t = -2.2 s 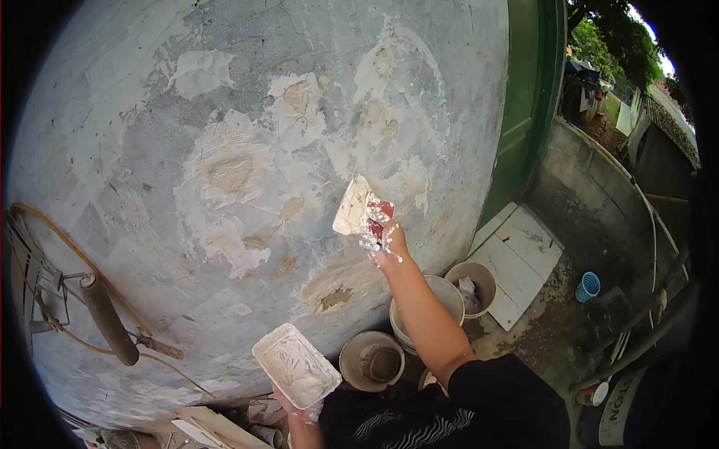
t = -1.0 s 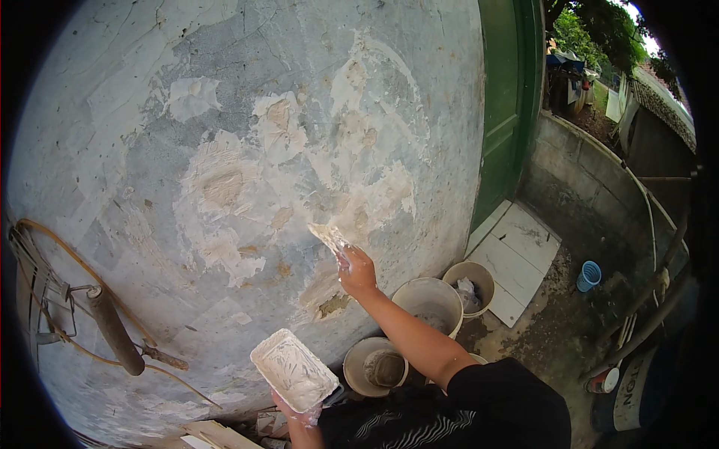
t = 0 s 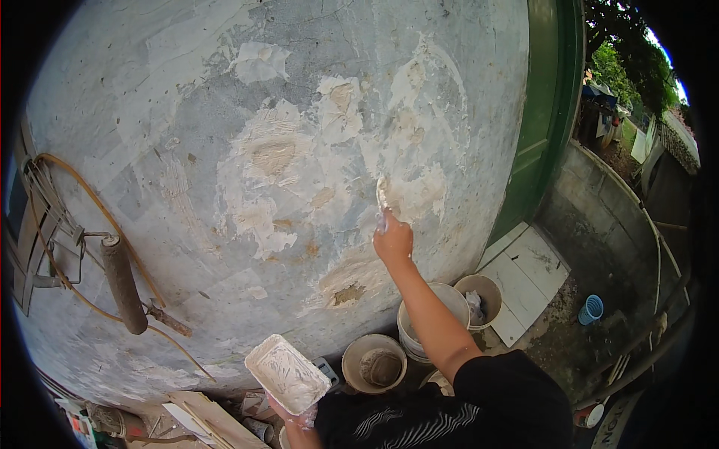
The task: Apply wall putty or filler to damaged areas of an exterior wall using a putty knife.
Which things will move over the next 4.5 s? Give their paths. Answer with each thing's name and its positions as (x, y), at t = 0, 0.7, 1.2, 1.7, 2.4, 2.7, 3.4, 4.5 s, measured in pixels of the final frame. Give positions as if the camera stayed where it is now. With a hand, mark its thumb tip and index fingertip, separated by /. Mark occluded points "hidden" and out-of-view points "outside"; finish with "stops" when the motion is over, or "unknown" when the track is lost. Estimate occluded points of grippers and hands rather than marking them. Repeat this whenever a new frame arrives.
red-handled putty knife: (383, 202) (326, 267) (387, 302) (324, 278) (334, 290) (350, 319) (315, 354) (303, 324)
left hand: (267, 379)/(280, 360) (270, 382)/(283, 361) (270, 375)/(285, 355) (265, 381)/(280, 360) (264, 384)/(278, 364) (267, 375)/(282, 354) (256, 387)/(261, 362) (261, 382)/(272, 357)
right hand: (383, 226)/(386, 212) (343, 284)/(337, 270) (400, 298)/(396, 292) (333, 275)/(336, 264) (342, 287)/(345, 277) (364, 313)/(361, 302) (331, 362)/(331, 358) (317, 334)/(316, 328)

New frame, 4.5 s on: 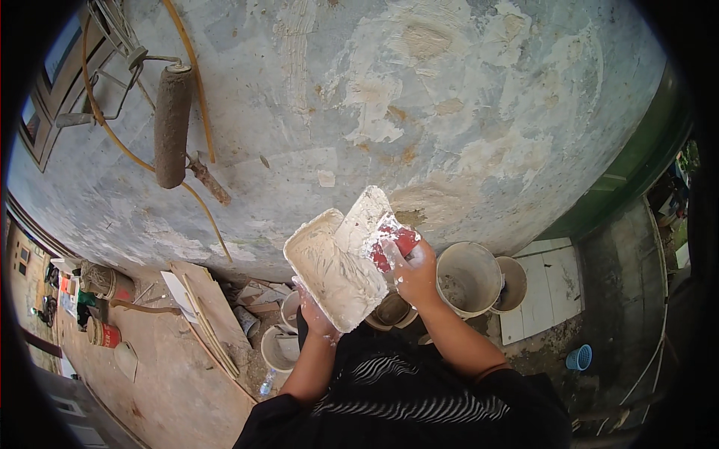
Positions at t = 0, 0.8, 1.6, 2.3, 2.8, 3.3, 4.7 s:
red-handled putty knife: (375, 229) (361, 231) (374, 222) (371, 232) (375, 234) (378, 239) (347, 243)
rectangular plastic putty tray: (334, 271) (350, 271) (354, 272) (337, 266) (350, 265) (356, 263) (343, 269)
left hand: (298, 279)/(320, 254) (310, 270)/(340, 249) (311, 274)/(338, 252) (300, 267)/(324, 247) (311, 272)/(336, 247) (318, 269)/(342, 248) (303, 271)/(332, 248)
right hand: (387, 246)/(387, 239) (386, 248)/(383, 220) (388, 237)/(396, 213) (380, 246)/(386, 215) (385, 249)/(386, 214) (387, 252)/(389, 220) (367, 262)/(348, 237)

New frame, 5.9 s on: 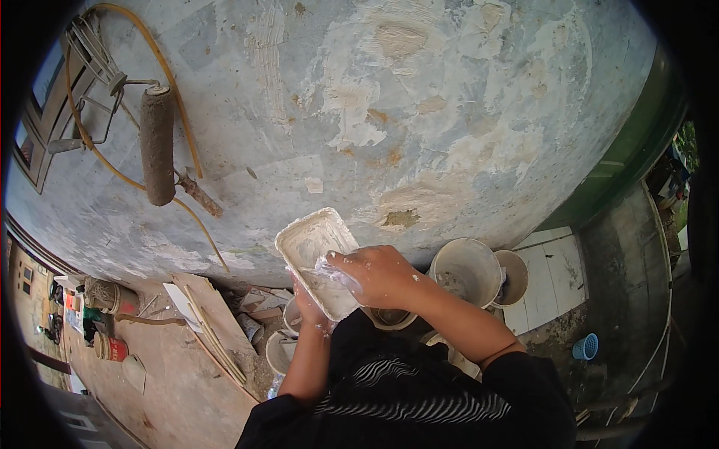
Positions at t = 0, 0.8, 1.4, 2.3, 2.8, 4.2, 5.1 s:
red-handled putty knife: (329, 271) (411, 257) (398, 238) (346, 241) (393, 237) (409, 236) (419, 223)
rectangular plastic putty tray: (322, 263) (319, 271) (310, 284) (288, 289) (288, 293) (293, 293) (299, 290)
left hand: (296, 271)/(315, 251) (289, 276)/(307, 255) (284, 287)/(298, 268) (268, 297)/(280, 281) (274, 299)/(279, 283) (276, 297)/(287, 280) (275, 295)/(293, 275)
right hand: (350, 281)/(332, 258) (424, 258)/(421, 256) (398, 246)/(400, 240) (344, 250)/(351, 242) (383, 244)/(390, 239) (413, 241)/(413, 238) (432, 212)/(423, 208)

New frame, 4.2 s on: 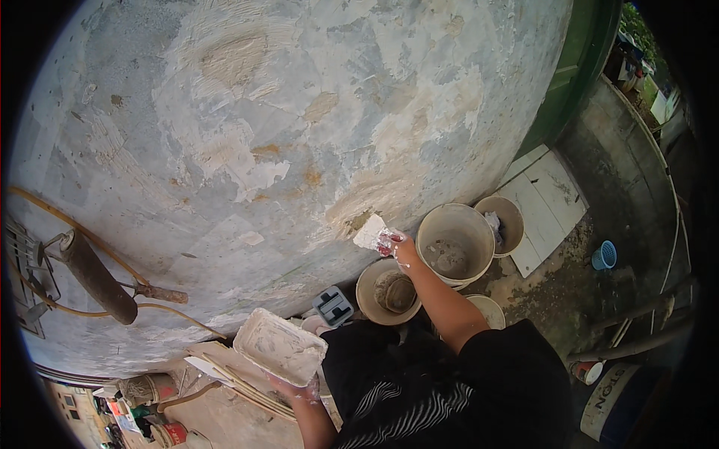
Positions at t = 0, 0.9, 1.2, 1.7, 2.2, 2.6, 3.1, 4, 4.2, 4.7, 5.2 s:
red-handled putty knife: (376, 235) (381, 217) (402, 195) (405, 226) (455, 95) outside hidden (119, 124) (94, 37) hidden hidden
rectangular plastic putty tray: (280, 348) (284, 344) (288, 345) (296, 334) (294, 321) (285, 315) (263, 311) (241, 301) (242, 312) (241, 318) (247, 304)
left hand: (266, 359)/(270, 338) (262, 359)/(272, 331) (269, 355)/(275, 331) (273, 344)/(281, 319) (272, 333)/(280, 306) (261, 326)/(269, 301) (241, 327)/(247, 299) (224, 320)/(226, 287) (225, 331)/(225, 300) (227, 340)/(227, 308) (231, 325)/(238, 292)
right hand: (383, 238)/(381, 235) (391, 200)/(380, 199) (410, 182)/(400, 184) (428, 228)/(417, 221) (443, 117)/(440, 105) (379, 37)/outside unknown

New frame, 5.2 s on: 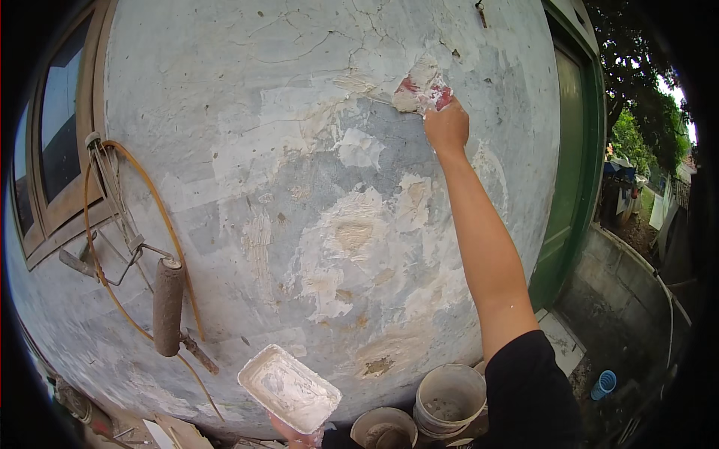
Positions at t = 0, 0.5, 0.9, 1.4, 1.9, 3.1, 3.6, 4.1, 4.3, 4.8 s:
red-handled putty knife: (422, 90) (446, 68) (318, 106) (392, 58) (344, 45) (361, 87) (401, 102) (487, 222) (456, 308) (402, 373)
rectangular plastic putty tray: (289, 388) (290, 392) (282, 397) (278, 408) (273, 411) (293, 402) (302, 399) (317, 401) (329, 406) (335, 403)
left hand: (268, 399)/(285, 378) (266, 405)/(284, 384) (267, 408)/(280, 395) (259, 414)/(275, 394) (255, 425)/(268, 406) (270, 414)/(281, 392) (278, 407)/(291, 389) (294, 409)/(309, 390) (303, 412)/(320, 393) (303, 410)/(320, 391)
right hand: (433, 108)/(441, 99) (449, 89)/(454, 71) (321, 134)/(321, 130) (398, 65)/(410, 49) (365, 63)/(363, 43) (363, 87)/(369, 85) (420, 111)/(426, 108) (491, 223)/(489, 219) (470, 308)/(466, 301) (418, 382)/(413, 375)

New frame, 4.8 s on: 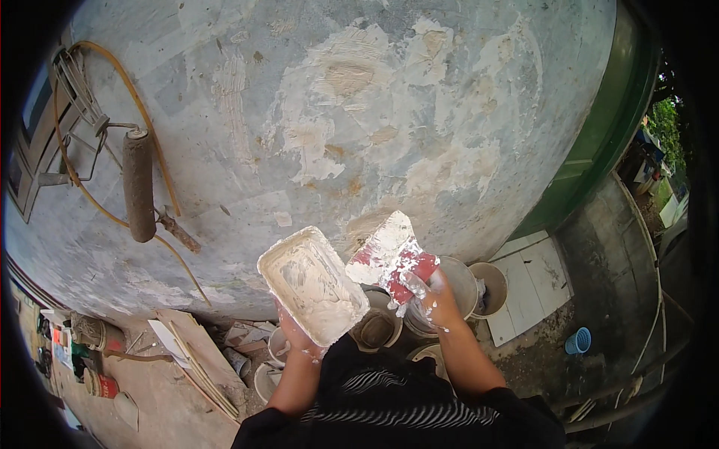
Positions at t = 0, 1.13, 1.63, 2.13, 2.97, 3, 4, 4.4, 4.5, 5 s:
red-handled putty knife: (392, 258) (357, 284) (344, 293) (346, 291) (400, 260) (400, 259) (400, 265) (404, 241) (405, 246) (408, 233)
rectangular plastic putty tray: (313, 286) (285, 281) (278, 282) (286, 281) (282, 307) (282, 308) (282, 314) (278, 315) stops
left hand: (278, 294)/(299, 270) (263, 306)/(279, 274) (259, 314)/(269, 280) (260, 308)/(267, 281) (260, 318)/(271, 293) (260, 319)/(271, 295) (259, 321)/(271, 300) (256, 322)/(268, 301) unknown
right hand: (408, 274)/(404, 263) (377, 301)/(375, 292) (361, 300)/(357, 295) (368, 288)/(359, 284) (405, 265)/(397, 261) (405, 264)/(398, 260) (409, 255)/(403, 255) (411, 243)/(406, 242) (413, 248)/(407, 248) (416, 237)/(410, 237)

